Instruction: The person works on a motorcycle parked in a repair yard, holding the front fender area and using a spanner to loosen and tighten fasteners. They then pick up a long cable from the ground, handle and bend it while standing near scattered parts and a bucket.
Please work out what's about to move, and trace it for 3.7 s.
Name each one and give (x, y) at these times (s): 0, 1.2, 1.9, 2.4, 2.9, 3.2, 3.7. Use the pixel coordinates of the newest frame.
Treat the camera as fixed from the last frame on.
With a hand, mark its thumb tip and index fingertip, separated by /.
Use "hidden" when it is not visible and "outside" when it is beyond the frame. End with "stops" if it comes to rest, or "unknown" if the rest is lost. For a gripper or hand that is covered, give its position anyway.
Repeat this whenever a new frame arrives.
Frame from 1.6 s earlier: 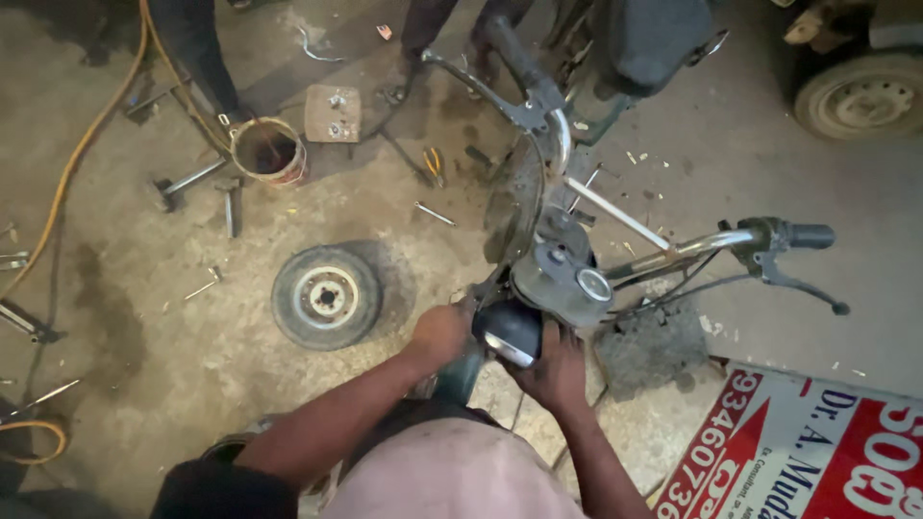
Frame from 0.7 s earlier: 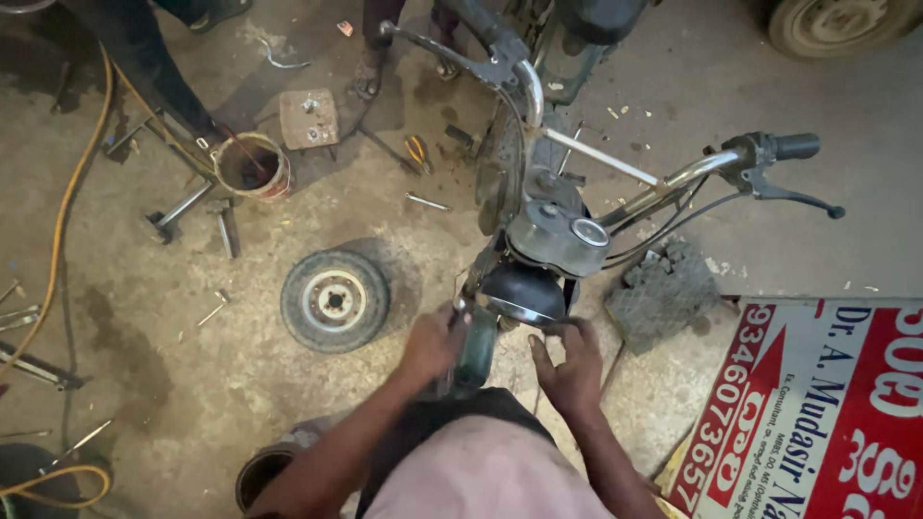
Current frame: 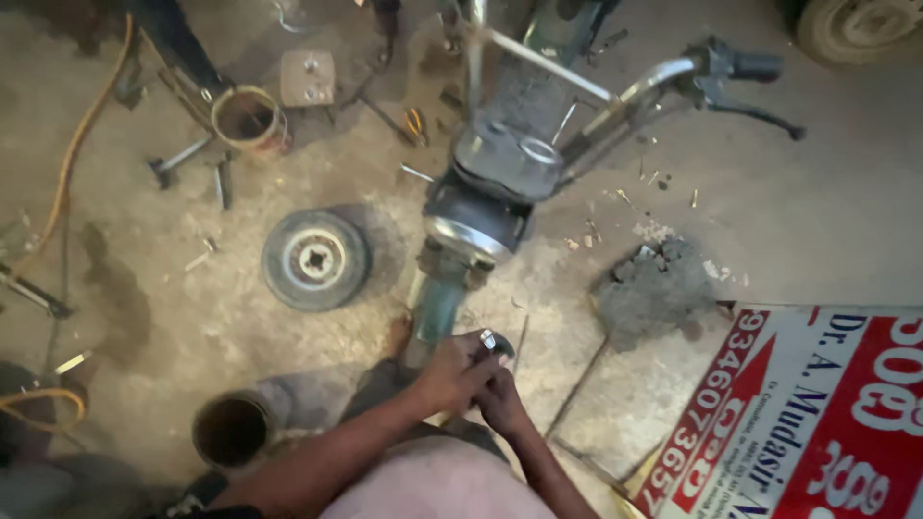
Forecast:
dark green motorcycle: (519, 123) (519, 123) (519, 123) (519, 123) (516, 124) (527, 133) (567, 82)
silver ring spanner: (487, 342) (674, 382) (760, 279) (816, 210) (758, 5) outside outside
left hand: (500, 357)/(502, 348) (584, 277)/(585, 266) (750, 129)/(749, 118) outside/(684, 2) (625, 18)/(614, 18) (650, 42)/(639, 59) (709, 75)/(706, 92)
right hand: (470, 381)/(468, 376) (666, 397)/(672, 423) (737, 414)/(722, 408) (812, 208)/(801, 235) (766, 17)/(766, 37) outside outside

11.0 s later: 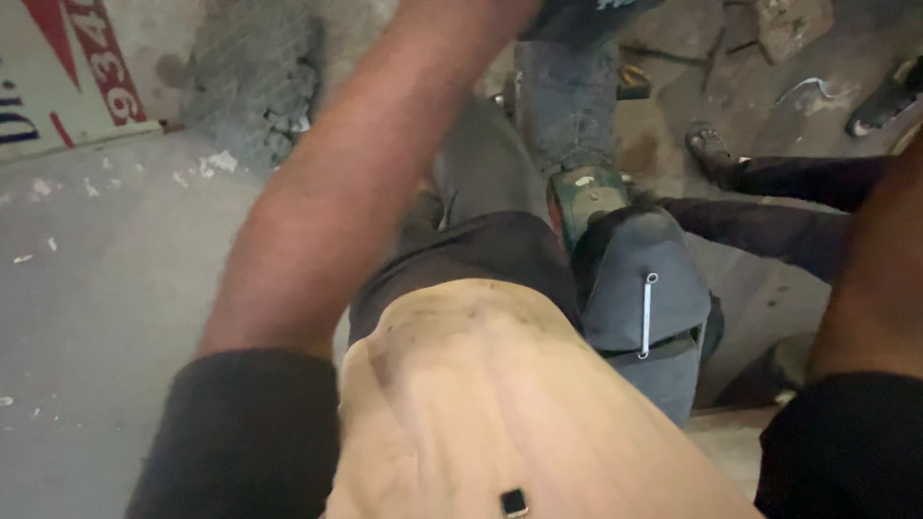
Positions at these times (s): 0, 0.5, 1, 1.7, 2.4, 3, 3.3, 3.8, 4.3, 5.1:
dark green motorcycle: hidden hidden (604, 27) (603, 5) outside outside outside outside outside (587, 37)
silver ring spanner: (648, 316) (648, 316) (648, 316) (648, 316) (648, 316) (648, 316) (648, 316) (648, 316) (648, 316) (663, 300)

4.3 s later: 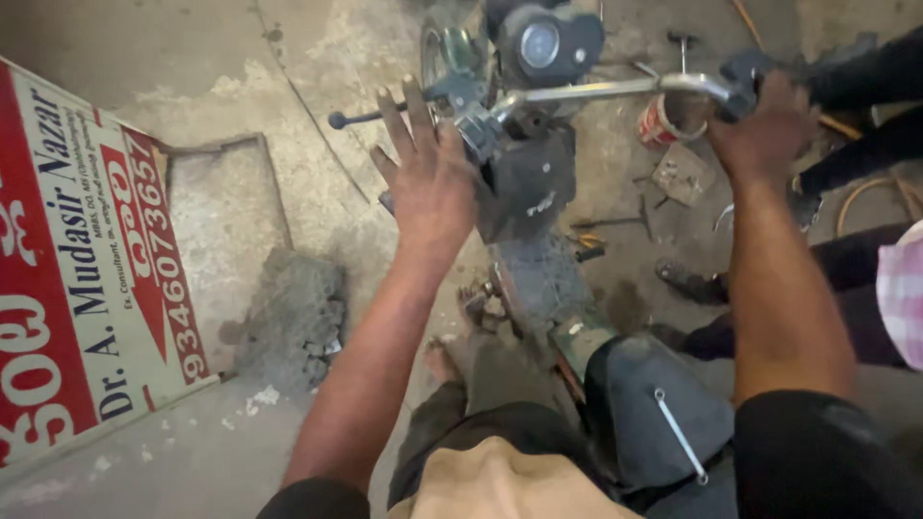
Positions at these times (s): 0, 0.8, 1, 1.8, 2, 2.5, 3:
dark green motorcycle: (531, 216) (539, 247) (537, 243) (536, 193) stops
silver ring spanner: (681, 435) (680, 435) (682, 438) (497, 341) (447, 313) (443, 274) (362, 121)
left hand: (452, 163)/(442, 130) (450, 179)/(439, 137) (456, 221)/(444, 187) (294, 450)/(290, 438) (271, 381)/(265, 373) (212, 341)/(211, 347) (166, 186)/(166, 189)
right hand: (704, 107)/(763, 77) (657, 415)/(684, 406) (660, 407)/(689, 404) (513, 336)/(521, 321) (481, 326)/(493, 314) (461, 309)/(469, 307) (386, 167)/(393, 178)

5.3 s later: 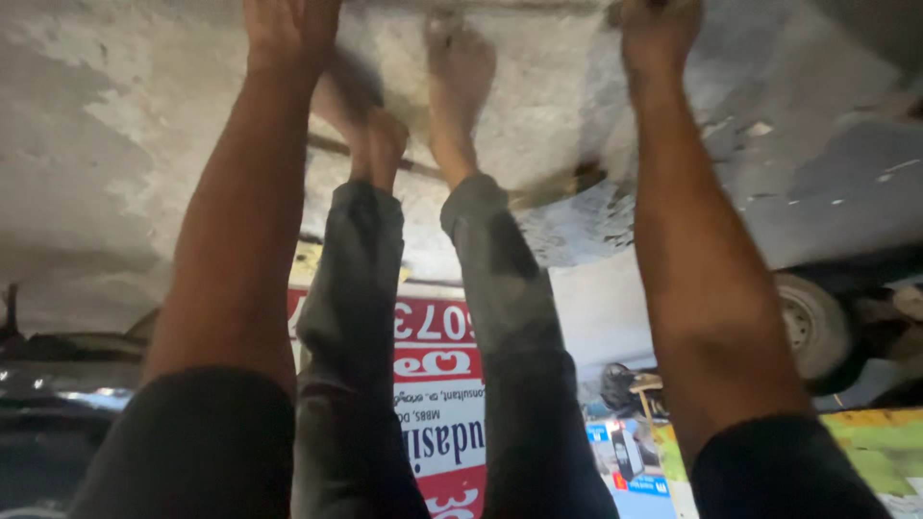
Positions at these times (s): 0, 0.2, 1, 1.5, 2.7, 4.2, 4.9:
silver ring spanner: hidden hidden (587, 454) outside hidden hidden hidden
long thin dark cable: hidden (380, 65) (332, 512) outside hidden hidden hidden

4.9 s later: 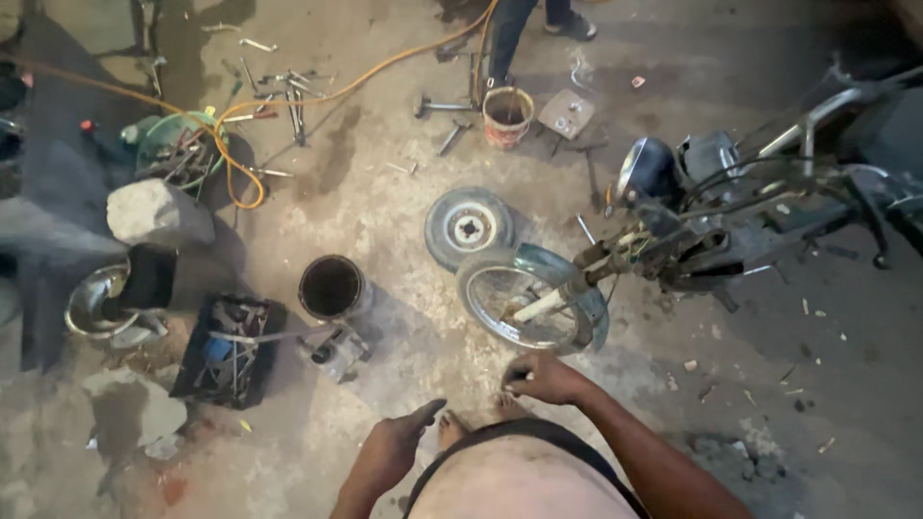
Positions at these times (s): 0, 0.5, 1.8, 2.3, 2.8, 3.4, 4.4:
long thin dark cable: hidden hidden (413, 404) (400, 292) (371, 168) (343, 46) outside
left hand: (416, 432)/(442, 397) (422, 434)/(453, 393) (400, 433)/(405, 395) (353, 336)/(372, 298) (365, 198)/(361, 183) (337, 68)/(340, 63) outside
right hand: (502, 391)/(498, 386) (495, 396)/(492, 388) (443, 397)/(449, 385) (441, 287)/(440, 278) (387, 160)/(388, 151) (354, 32)/(356, 26) outside

